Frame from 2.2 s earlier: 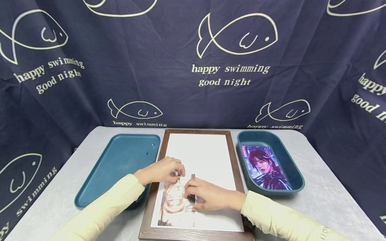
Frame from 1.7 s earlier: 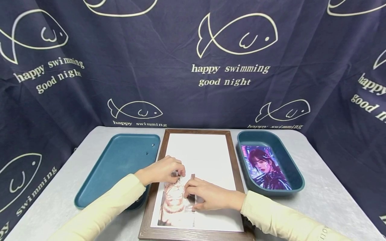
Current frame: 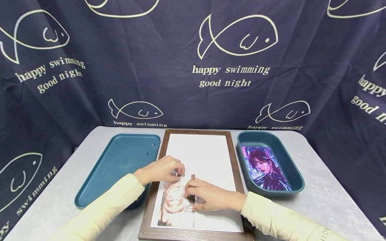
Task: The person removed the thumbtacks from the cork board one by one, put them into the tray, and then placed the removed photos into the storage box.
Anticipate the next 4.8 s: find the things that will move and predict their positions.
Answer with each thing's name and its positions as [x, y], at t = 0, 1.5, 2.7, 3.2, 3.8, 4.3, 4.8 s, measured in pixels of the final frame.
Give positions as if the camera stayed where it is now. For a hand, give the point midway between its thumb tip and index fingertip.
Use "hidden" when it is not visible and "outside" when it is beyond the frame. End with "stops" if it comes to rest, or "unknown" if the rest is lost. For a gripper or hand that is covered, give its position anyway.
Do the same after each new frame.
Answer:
small dark thumbtack: [179, 175] [178, 173] [158, 161] [149, 158] [145, 160] [145, 161] hidden
left hand: [184, 178] [182, 174] [162, 162] [153, 159] [149, 160] [149, 160] [156, 161]

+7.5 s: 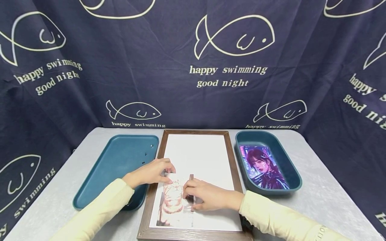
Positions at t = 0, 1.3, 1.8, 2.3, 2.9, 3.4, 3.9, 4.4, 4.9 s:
right hand: [191, 205] [205, 189] [220, 177] [237, 168] [260, 159] [278, 154] [290, 152] [292, 155] [292, 156]

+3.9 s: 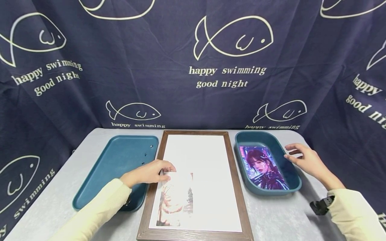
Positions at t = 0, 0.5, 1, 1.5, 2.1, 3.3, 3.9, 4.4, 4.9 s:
cat photo: [176, 199] [175, 198] [175, 197] [175, 195] [176, 193] [186, 175] [198, 164] [211, 157] [229, 151]
left hand: [176, 176] [176, 175] [175, 174] [176, 173] [178, 167] [186, 151] [194, 142] [205, 136] [223, 131]

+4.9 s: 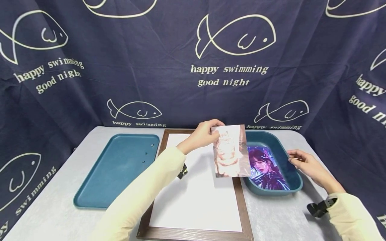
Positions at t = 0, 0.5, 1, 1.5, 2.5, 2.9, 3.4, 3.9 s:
cat photo: [230, 151] [250, 151] [255, 152] [258, 156] [257, 165] [258, 165] [262, 166] [262, 166]
left hand: [224, 131] [241, 130] [247, 131] [250, 135] [252, 145] [253, 145] [253, 147] [248, 149]

